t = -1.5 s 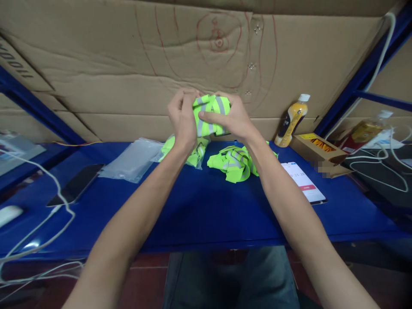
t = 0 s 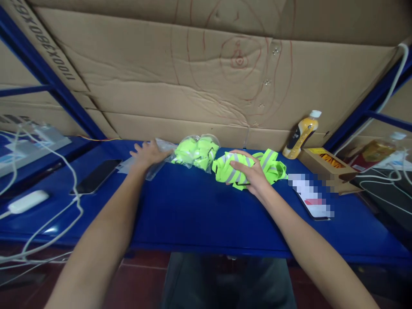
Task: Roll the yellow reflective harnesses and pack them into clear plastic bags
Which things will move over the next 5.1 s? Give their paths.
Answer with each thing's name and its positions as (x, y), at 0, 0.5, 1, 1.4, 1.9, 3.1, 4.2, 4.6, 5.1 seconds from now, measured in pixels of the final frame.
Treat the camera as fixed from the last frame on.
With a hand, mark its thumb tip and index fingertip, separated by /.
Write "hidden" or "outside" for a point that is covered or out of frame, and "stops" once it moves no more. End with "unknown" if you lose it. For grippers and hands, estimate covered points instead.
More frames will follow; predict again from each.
rolled yellow reflective harness: (233, 168) (239, 165) (243, 160) (235, 166) (230, 170) (222, 166) (224, 169) (223, 170) (217, 164)
clear plastic bag: (156, 156) (174, 142) (220, 167) (207, 165) (206, 170) (207, 167) (214, 171) (213, 172) (208, 169)
left hand: (177, 149)/(159, 145) (192, 147)/(172, 119) (228, 184)/(230, 136) (224, 179)/(227, 143) (227, 175)/(231, 145) (220, 179)/(223, 154) (227, 188)/(233, 152) (230, 185)/(234, 155) (226, 179)/(220, 154)
right hand: (228, 164)/(230, 154) (238, 156)/(239, 147) (244, 150)/(243, 143) (228, 162)/(233, 153) (222, 164)/(231, 161) (218, 168)/(230, 156) (228, 160)/(235, 161) (231, 162)/(236, 160) (219, 168)/(223, 157)

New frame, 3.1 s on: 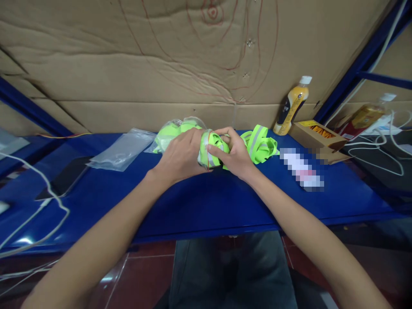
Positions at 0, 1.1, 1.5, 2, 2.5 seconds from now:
rolled yellow reflective harness: (209, 149) (211, 152) (209, 152) (202, 146) (199, 150)
left hand: (209, 163)/(208, 136) (217, 171)/(218, 131) (220, 168)/(220, 134) (215, 161)/(205, 135) (209, 159)/(203, 139)
right hand: (201, 149)/(216, 136) (213, 140)/(222, 141) (216, 141)/(222, 139) (202, 149)/(207, 137) (196, 154)/(203, 162)

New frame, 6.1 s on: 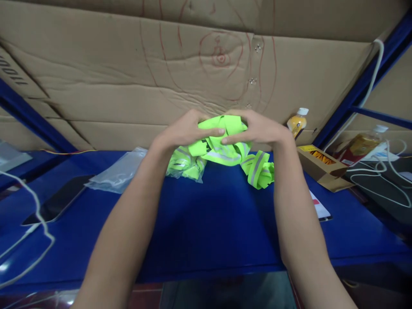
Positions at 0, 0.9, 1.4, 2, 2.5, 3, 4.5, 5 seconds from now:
yellow reflective harness with black buckle: (223, 139) (218, 145) (216, 126) (221, 130) (211, 112) (218, 128) (222, 117) (213, 156)
left hand: (229, 133)/(212, 140) (223, 147)/(214, 140) (216, 119)/(208, 115) (228, 114)/(213, 110) (212, 70)/(197, 73) (203, 103)/(190, 78) (105, 93)/(111, 96) unknown
right hand: (222, 146)/(222, 129) (216, 148)/(209, 130) (214, 120)/(227, 112) (222, 126)/(226, 115) (214, 121)/(224, 111) (223, 90)/(225, 100) (340, 96)/(338, 101) unknown

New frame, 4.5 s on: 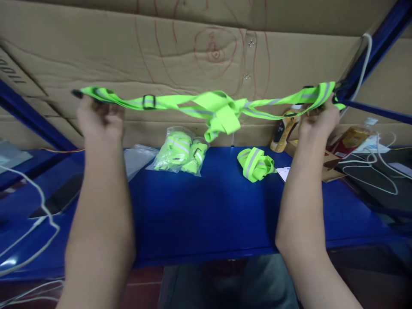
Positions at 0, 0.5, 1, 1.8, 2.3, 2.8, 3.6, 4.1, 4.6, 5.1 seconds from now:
yellow reflective harness with black buckle: (218, 112) (209, 150) (200, 193) (205, 193) (207, 167) (202, 178) (205, 169) stops

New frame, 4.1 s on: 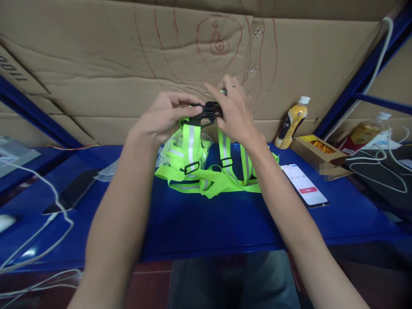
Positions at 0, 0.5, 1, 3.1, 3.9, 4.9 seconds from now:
yellow reflective harness with black buckle: (211, 168) (211, 168) (210, 169) (213, 161) (212, 162) (210, 158)
left hand: (209, 113)/(205, 105) (208, 114)/(204, 106) (210, 118)/(206, 106) (212, 118)/(208, 105) (205, 95)/(213, 112) (211, 128)/(209, 115)
right hand: (218, 110)/(201, 86) (217, 112)/(202, 96) (215, 118)/(201, 99) (222, 121)/(236, 118) (216, 112)/(228, 112) (216, 136)/(220, 131)

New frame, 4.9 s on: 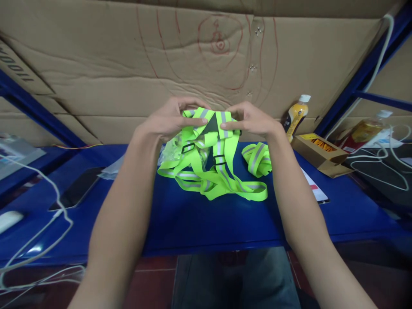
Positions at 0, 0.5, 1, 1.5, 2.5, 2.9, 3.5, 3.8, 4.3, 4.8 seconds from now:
yellow reflective harness with black buckle: (211, 156) (213, 155) (210, 154) (214, 150) (216, 147) (213, 146) (215, 145) (214, 144) (212, 144) (207, 145)
left hand: (212, 126)/(210, 114) (217, 99)/(209, 127) (210, 121)/(205, 113) (217, 106)/(211, 107) (202, 93)/(191, 116) (204, 100)/(199, 98) (206, 97)/(196, 98) (219, 113)/(211, 98) (217, 95)/(206, 100) (215, 102)/(205, 107)
right hand: (218, 133)/(221, 130) (215, 126)/(226, 123) (210, 127)/(212, 116) (214, 129)/(219, 119) (221, 123)/(231, 116) (220, 125)/(224, 118) (221, 122)/(228, 116) (217, 124)/(218, 114) (212, 124)/(221, 116) (208, 120)/(226, 115)

